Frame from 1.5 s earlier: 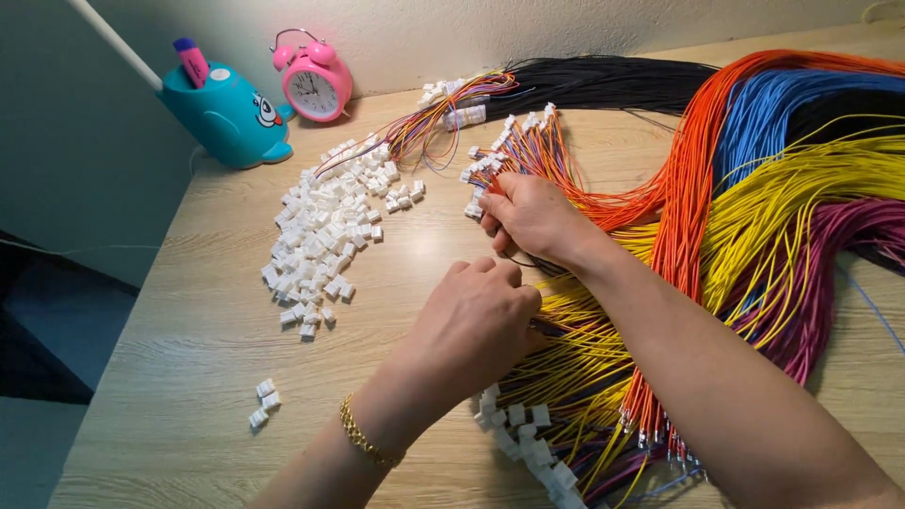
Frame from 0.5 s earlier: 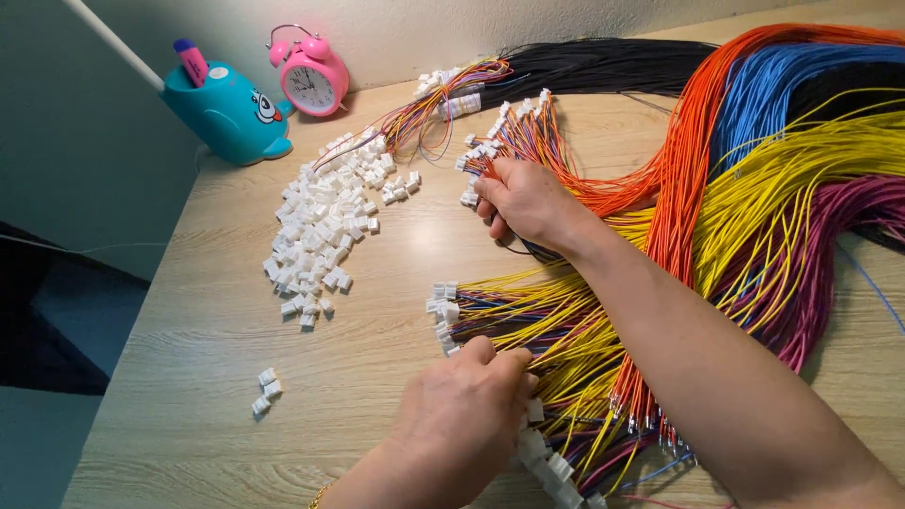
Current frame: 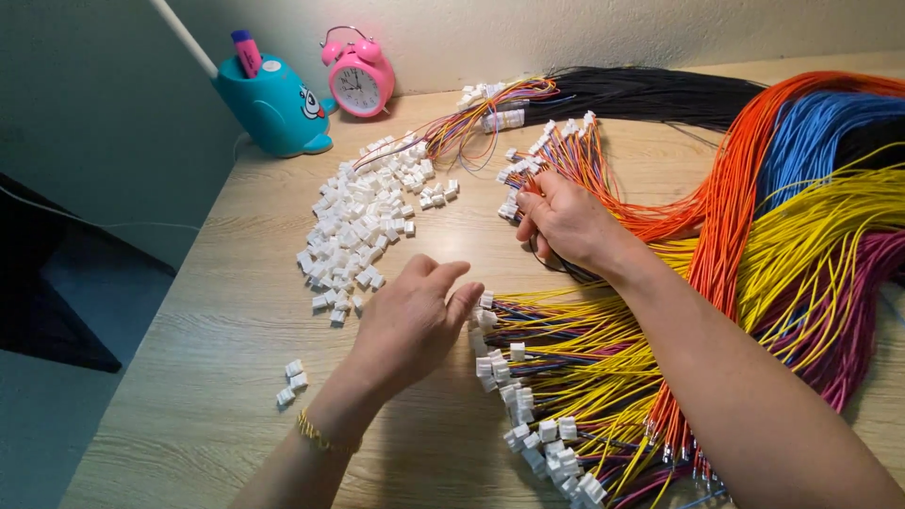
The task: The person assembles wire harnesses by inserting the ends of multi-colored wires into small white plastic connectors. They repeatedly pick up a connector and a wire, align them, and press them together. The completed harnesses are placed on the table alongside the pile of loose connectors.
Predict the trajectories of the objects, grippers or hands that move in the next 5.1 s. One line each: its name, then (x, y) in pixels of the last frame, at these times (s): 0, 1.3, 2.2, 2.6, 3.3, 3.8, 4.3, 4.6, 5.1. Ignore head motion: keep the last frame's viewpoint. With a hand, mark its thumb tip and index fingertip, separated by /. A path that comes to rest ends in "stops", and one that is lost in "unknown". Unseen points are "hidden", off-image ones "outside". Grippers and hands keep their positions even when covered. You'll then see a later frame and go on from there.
bunch of orange wires with white connectors: (577, 170) (599, 145) (590, 142) (584, 142) stops
white connector with yellow, blue and purple wires: hidden (494, 225) (496, 252) (496, 240) (497, 192) (496, 184) (502, 194) stops
left hand: (478, 282)/(465, 269) (502, 208)/(506, 200) (502, 243)/(493, 250) (500, 242)/(503, 239) (507, 203)/(502, 179) (504, 184)/(497, 165) (504, 192)/(507, 178) (502, 193)/(505, 183) (497, 190)/(503, 176)
right hand: (518, 197)/(518, 205) (539, 165)/(541, 168) (520, 178)/(518, 179) (519, 175)/(521, 183) (513, 192)/(517, 192) (517, 194)/(521, 195) (515, 198)/(523, 199) (513, 186)/(518, 189) (511, 198)/(519, 202)

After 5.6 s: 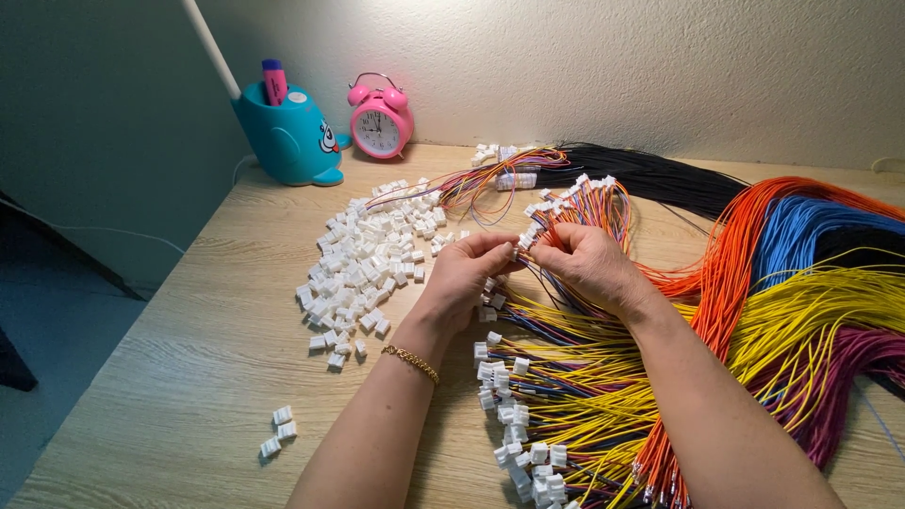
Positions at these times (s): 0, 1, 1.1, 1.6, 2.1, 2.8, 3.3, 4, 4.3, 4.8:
tied coil of multicolored wires: (478, 178) (478, 178) (478, 178) (478, 178) (478, 178) (478, 178) (479, 180) (495, 161) (690, 58) (673, 191)
bunch of orange wires with white connectors: (598, 215) (595, 216) (594, 215) (590, 213) (588, 215) (585, 214) (577, 213) (589, 210) (597, 214) (603, 209)
left hand: (512, 245)/(518, 233) (517, 245)/(511, 235) (516, 245)/(511, 234) (508, 243)/(502, 226) (505, 243)/(498, 228) (507, 245)/(499, 230) (373, 197)/(366, 207) (473, 58)/(468, 61) outside (546, 200)/(539, 189)

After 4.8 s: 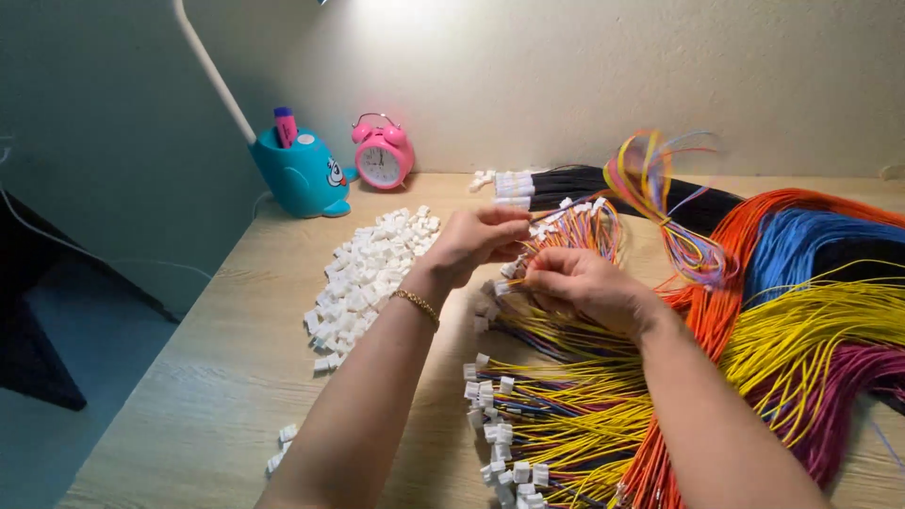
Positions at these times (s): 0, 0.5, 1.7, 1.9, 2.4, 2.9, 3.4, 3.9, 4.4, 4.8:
tied coil of multicolored wires: (659, 215) (631, 235) (629, 242) (627, 243) (626, 243) (625, 243) (626, 241) (643, 250) (621, 243) (619, 242)
bunch of orange wires with white connectors: (583, 238) (560, 238) (556, 239) (550, 237) (548, 235) (551, 234) (548, 234) (549, 268) (554, 245) (557, 248)
left hand: (532, 228)/(528, 217) (513, 277)/(524, 255) (506, 277)/(512, 256) (506, 275)/(510, 246) (506, 273)/(508, 243) stops
right hand: (529, 278)/(530, 284) (519, 272)/(522, 279) (521, 274)/(518, 264) (515, 277)/(514, 259) (523, 281)/(521, 248) (523, 282)/(523, 248) (524, 266)/(523, 250) (562, 222)/(556, 219) (522, 285)/(522, 276) (526, 287)/(528, 283)

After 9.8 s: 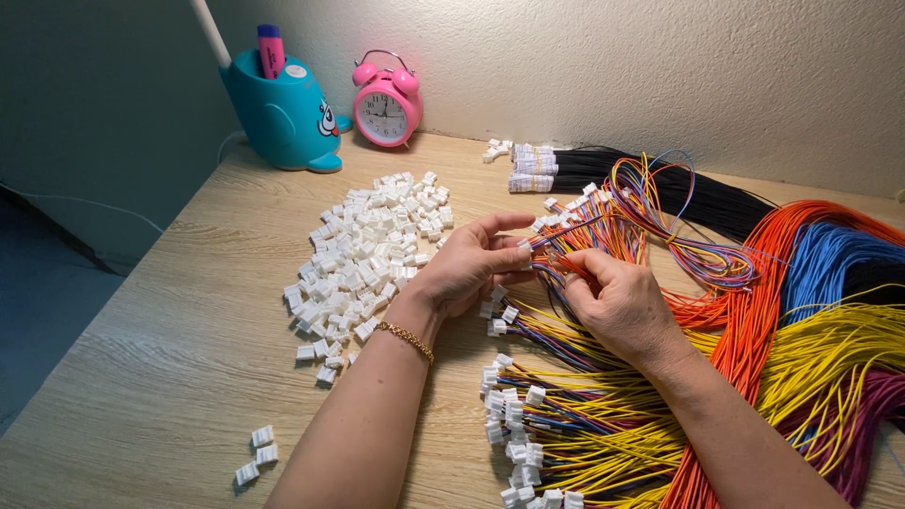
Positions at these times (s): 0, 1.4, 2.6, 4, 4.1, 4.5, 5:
right hand: (576, 279)/(557, 270) (579, 278)/(559, 268) (571, 262)/(568, 262) (564, 261)/(552, 243) (569, 272)/(552, 249) (571, 273)/(552, 251) (565, 270)/(547, 258)

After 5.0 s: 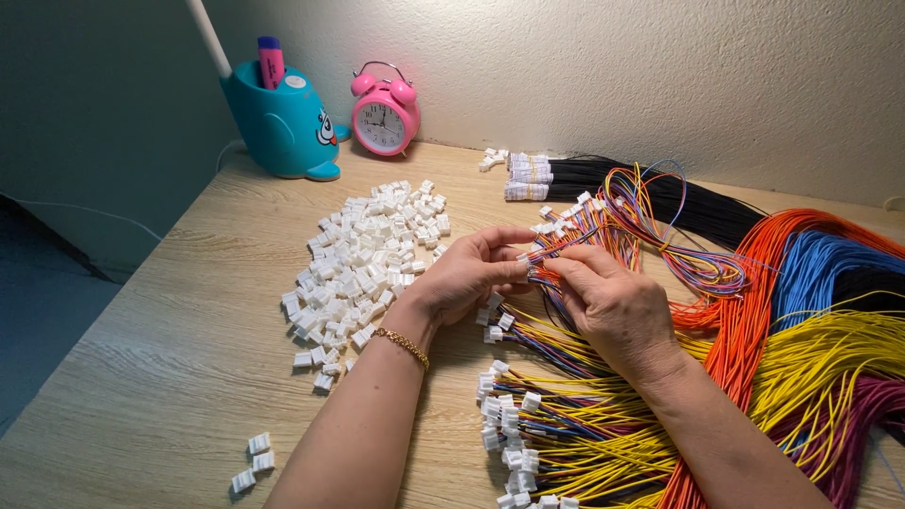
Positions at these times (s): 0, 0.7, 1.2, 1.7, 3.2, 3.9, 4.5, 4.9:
bunch of orange wires with white connectors: (594, 238) (593, 236) (593, 238) (594, 235) (591, 255) (585, 251) (618, 240) (598, 249)
left hand: (528, 270)/(532, 237) (528, 271)/(532, 237) (530, 271)/(534, 237) (530, 273)/(534, 240) (485, 239)/(495, 222) (495, 304)/(504, 296) stops
right hand: (561, 279)/(542, 267) (562, 280)/(541, 268) (558, 279)/(539, 267) (563, 281)/(549, 253) (544, 284)/(538, 291) (551, 275)/(550, 279) (584, 259)/(589, 261) (556, 279)/(554, 281)

